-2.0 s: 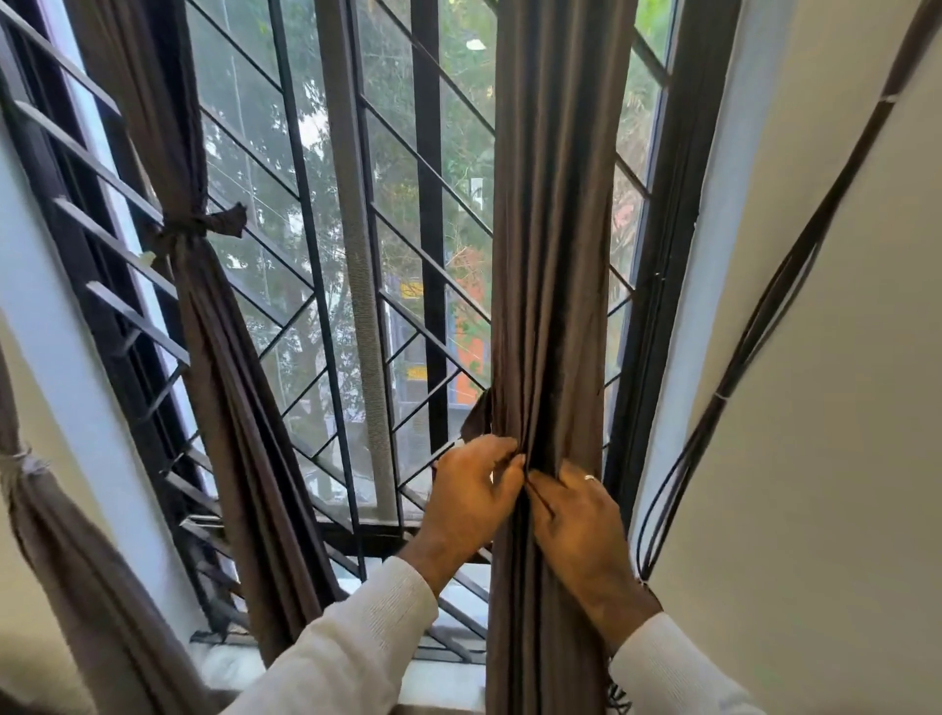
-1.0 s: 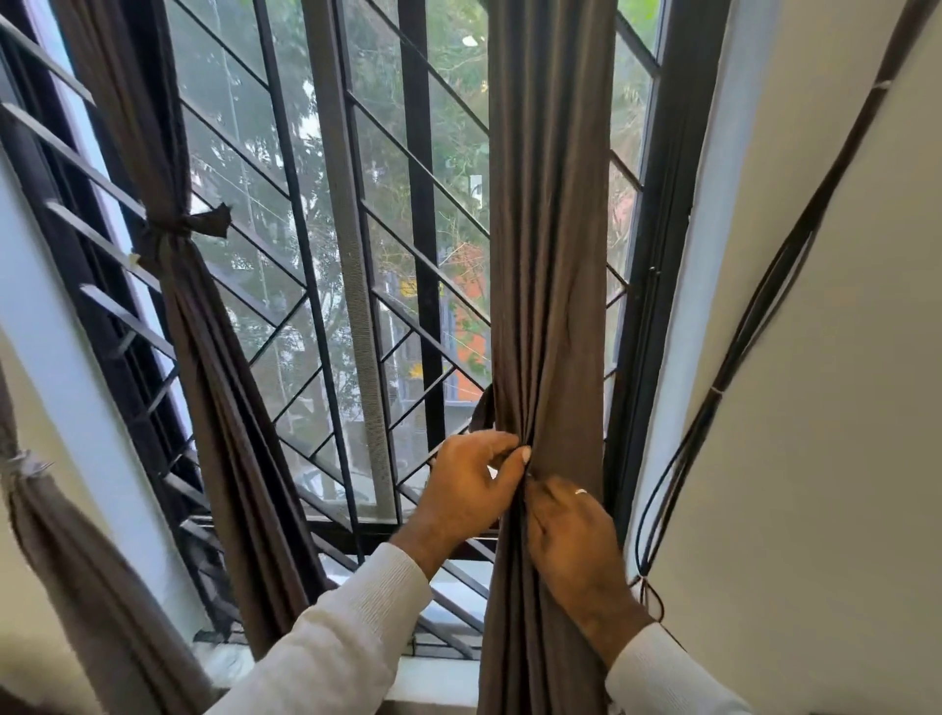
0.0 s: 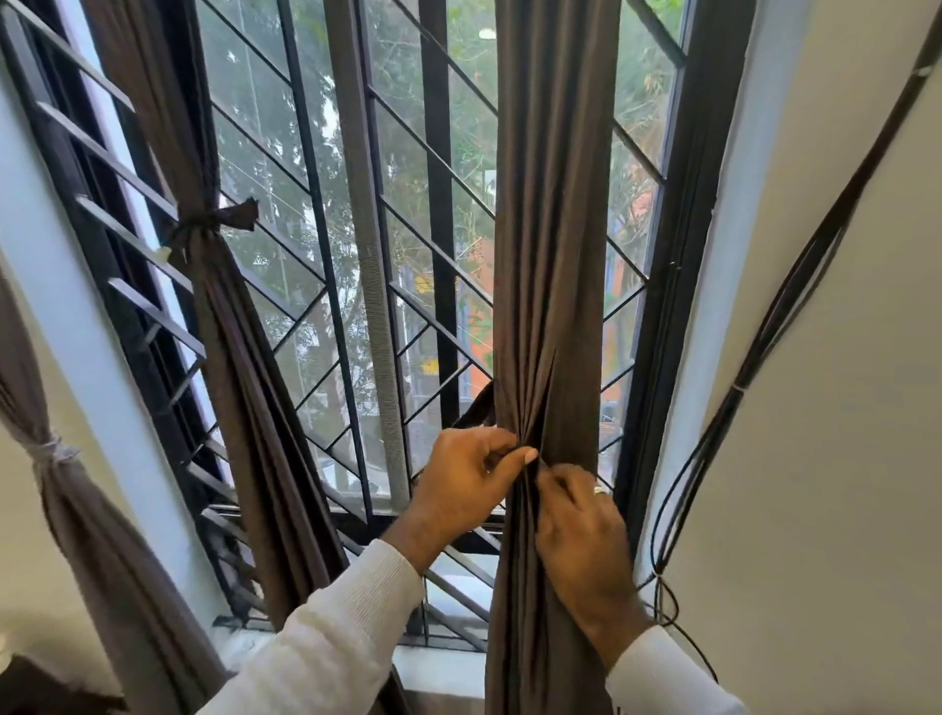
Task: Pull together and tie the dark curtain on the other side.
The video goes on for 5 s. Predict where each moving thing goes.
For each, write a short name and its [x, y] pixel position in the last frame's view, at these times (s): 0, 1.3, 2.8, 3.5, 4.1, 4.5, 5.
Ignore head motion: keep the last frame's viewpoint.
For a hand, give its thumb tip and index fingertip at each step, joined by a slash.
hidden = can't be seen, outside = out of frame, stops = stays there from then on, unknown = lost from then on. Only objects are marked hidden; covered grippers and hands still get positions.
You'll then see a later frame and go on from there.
dark brown curtain: [548, 354] [534, 342] [524, 340] [513, 345] [519, 331] [526, 339] [521, 327]
dark fabric curtain tie: [478, 408] [478, 408] hidden hidden hidden hidden [479, 474]
left hand: [529, 441]/[511, 468] [525, 439]/[504, 460] [496, 439]/[502, 425] [505, 441]/[519, 433] [506, 433]/[505, 426] [514, 433]/[525, 432] [506, 439]/[489, 416]
right hand: [546, 496]/[542, 472] [569, 437]/[581, 407] [561, 435]/[562, 429] [552, 452]/[549, 429] [526, 455]/[528, 439] [543, 462]/[540, 439] [514, 448]/[518, 420]

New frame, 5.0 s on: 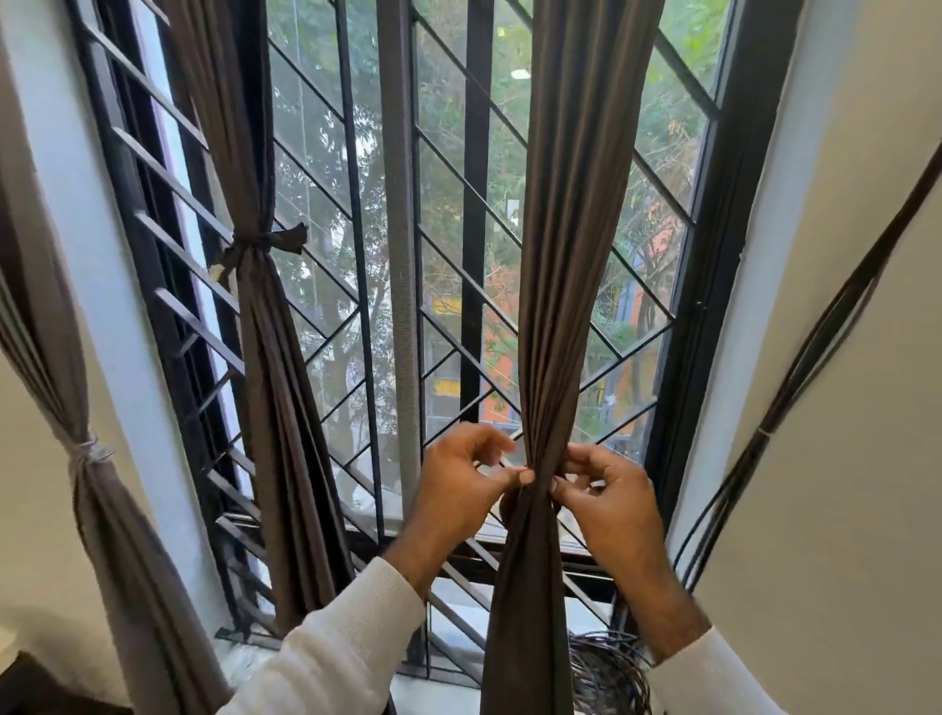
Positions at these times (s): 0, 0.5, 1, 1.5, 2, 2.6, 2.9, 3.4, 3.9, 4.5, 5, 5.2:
dark brown curtain: [552, 361] [552, 359] [553, 367] [555, 372] [569, 365] [585, 358] [590, 353] [567, 338] [569, 351] [576, 345] [565, 345] [562, 341]
dark fabric curtain tie: [509, 506] [560, 505] [562, 513] [552, 513] [562, 468] [589, 438] [606, 437] [585, 396] [582, 429] [594, 407] [587, 403] [584, 403]
left hand: [531, 471]/[515, 447] [533, 474]/[523, 455] [538, 474]/[538, 478] [503, 485]/[534, 467] [548, 453]/[561, 442] [569, 447]/[576, 426] [588, 442]/[598, 426] [570, 405]/[566, 393] [568, 428]/[578, 423] [568, 408]/[568, 409] [561, 406]/[562, 407] [547, 403]/[554, 404]
right hand: [540, 480]/[545, 453] [546, 475]/[557, 465] [551, 476]/[548, 466] [569, 500]/[555, 471] [575, 473]/[578, 465] [588, 471]/[601, 447] [593, 465]/[592, 455] [595, 456]/[600, 441] [597, 429]/[602, 421] [619, 437]/[627, 450] [584, 463]/[578, 443] [589, 464]/[590, 447]

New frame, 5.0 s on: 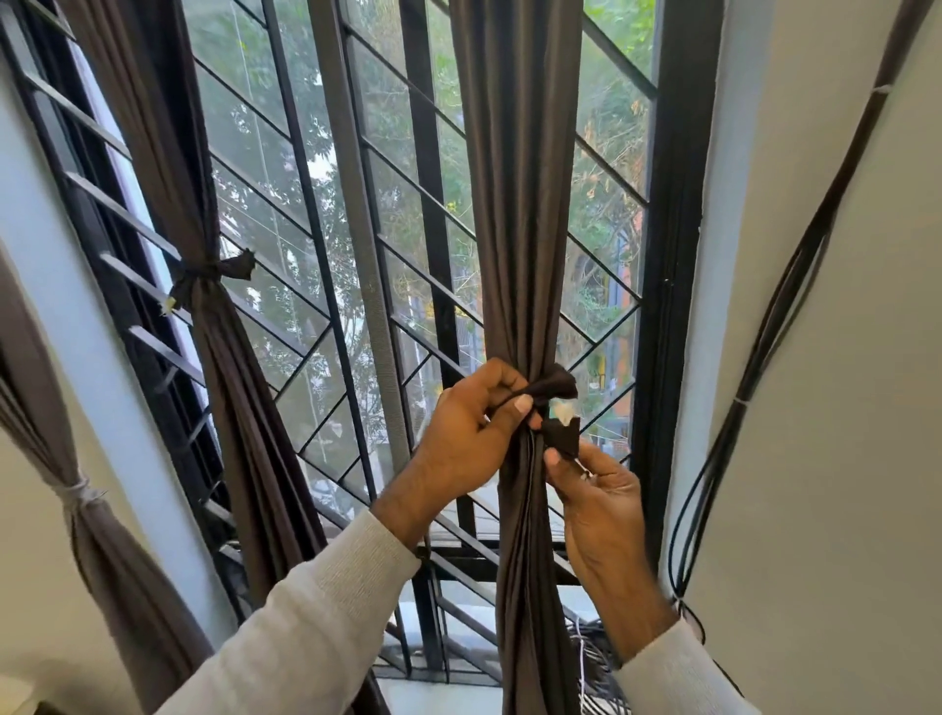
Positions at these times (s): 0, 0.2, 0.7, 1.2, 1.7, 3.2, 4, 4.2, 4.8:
dark brown curtain: [521, 339] [517, 335] [538, 338] [520, 314] [544, 314] [556, 333] [546, 341] [549, 342] [535, 345]
dark fabric curtain tie: [549, 394] [545, 394] [538, 453] hidden hidden hidden hidden hidden hidden
left hand: [523, 399]/[525, 401] [509, 398]/[516, 398] [524, 408]/[526, 395] [519, 342]/[505, 334] [492, 336]/[487, 347] [507, 409]/[495, 426] [508, 415]/[509, 433] [527, 422]/[518, 428] [513, 417]/[505, 438]
right hand: [547, 453]/[547, 434] [551, 454]/[557, 437] [582, 400]/[590, 386] [575, 347]/[554, 355] [547, 371]/[556, 359] [544, 457]/[525, 424] [545, 463]/[540, 446] [531, 491]/[516, 464] [562, 461]/[563, 443]

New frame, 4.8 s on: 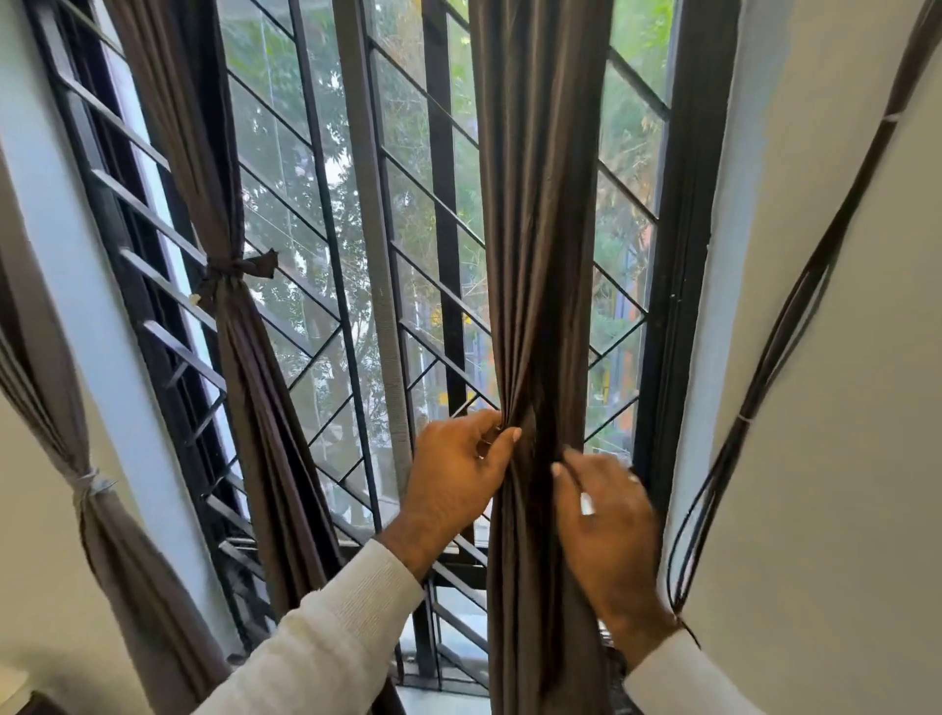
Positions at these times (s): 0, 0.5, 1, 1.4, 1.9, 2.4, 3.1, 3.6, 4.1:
dark brown curtain: [540, 354] [538, 345] [523, 347] [515, 350] [523, 362] [508, 357] [507, 354] [519, 359] [526, 361]
dark fabric curtain tie: hidden hidden hidden hidden hidden hidden [459, 513] [541, 451] [546, 455]
left hand: [517, 423]/[508, 444] [516, 424]/[513, 439] [525, 417]/[521, 443] [509, 436]/[521, 420] [519, 427]/[513, 436] [497, 438]/[514, 415] [484, 431]/[498, 409] [505, 429]/[494, 445] [526, 439]/[526, 433]
right hand: [563, 469]/[565, 451] [584, 438]/[600, 417] [529, 481]/[523, 445] [558, 453]/[561, 432] [535, 482]/[530, 457] [547, 466]/[546, 450] [532, 463]/[511, 465] [531, 479]/[529, 462] [548, 448]/[553, 427]

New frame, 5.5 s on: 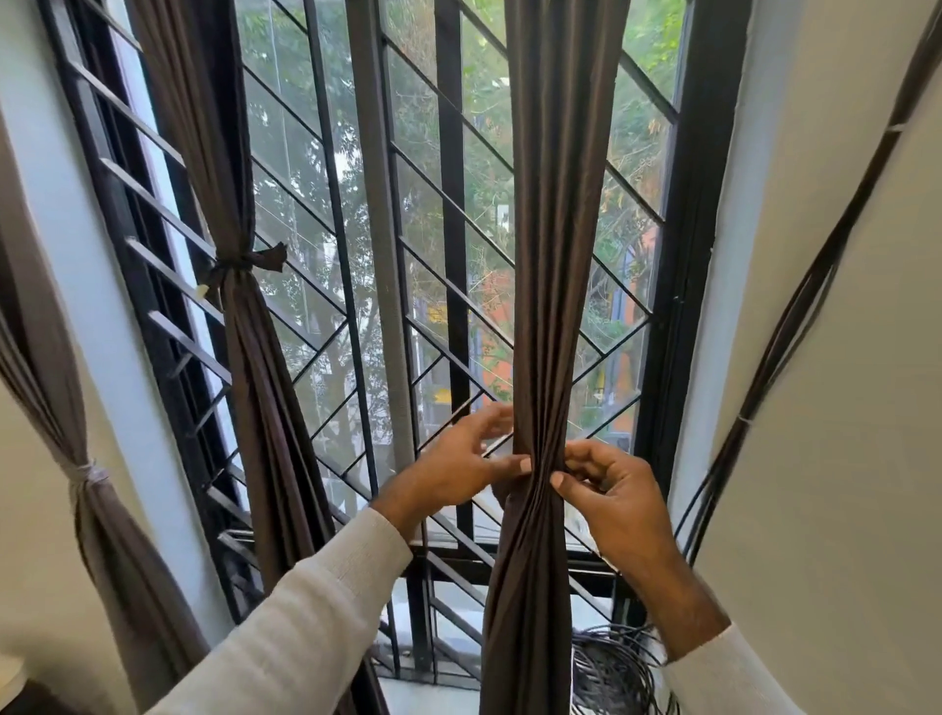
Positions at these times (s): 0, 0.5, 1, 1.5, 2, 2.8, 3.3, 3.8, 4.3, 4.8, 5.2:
dark brown curtain: [545, 354] [550, 352] [565, 370] [565, 368] [540, 338] [521, 335] [499, 333] [512, 339] [531, 343] [544, 348] [553, 346]
dark fabric curtain tie: [508, 489] [581, 512] [573, 512] [587, 518] [546, 423] [510, 422] [486, 420] [479, 434] [499, 433] [513, 430] [523, 432]
left hand: [534, 465]/[535, 427] [544, 453]/[510, 433] [526, 488]/[551, 471] [561, 506]/[568, 486] [529, 415]/[533, 417] [490, 432]/[497, 388] [463, 430]/[480, 402] [469, 452]/[470, 453] [486, 441]/[488, 419] [482, 442]/[489, 438] [489, 451]/[491, 447]
right hand: [552, 477]/[545, 455] [576, 465]/[569, 453] [584, 489]/[572, 466] [563, 512]/[559, 495] [545, 465]/[544, 447] [511, 422]/[506, 420] [478, 423]/[478, 417] [491, 420]/[491, 423] [519, 420]/[515, 439] [544, 411]/[539, 418] [570, 390]/[567, 397]

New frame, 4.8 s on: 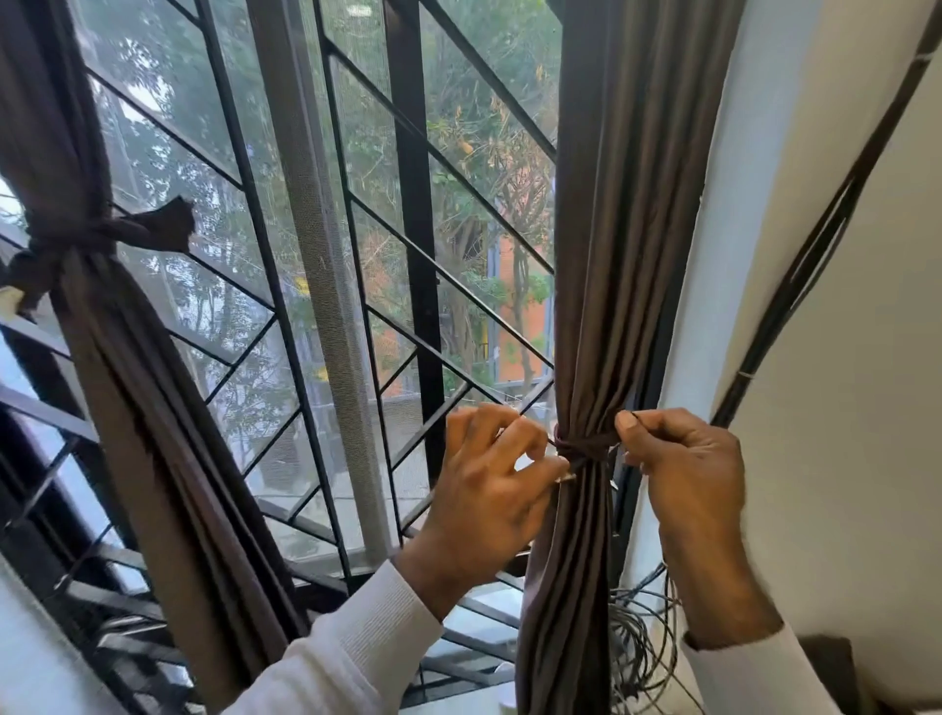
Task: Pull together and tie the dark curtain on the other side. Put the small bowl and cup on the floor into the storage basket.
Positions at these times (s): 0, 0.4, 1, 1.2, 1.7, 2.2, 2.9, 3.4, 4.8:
dark fabric curtain tie: [587, 445] [596, 444] [583, 423] [583, 423] [583, 423] hidden hidden hidden hidden
small white bowl: hidden [507, 688] [507, 688] [507, 688] [507, 688] [507, 688] [507, 688] outside outside
left hand: [547, 467]/[557, 462] [555, 476]/[560, 472] [537, 493]/[529, 465] [503, 569]/[493, 547] outside outside/[437, 713] outside outside outside
right hand: [618, 413]/[620, 425] [642, 381]/[645, 391] [655, 427]/[670, 415] [604, 513]/[625, 498] [491, 701]/[489, 671] outside/[475, 705] outside outside outside

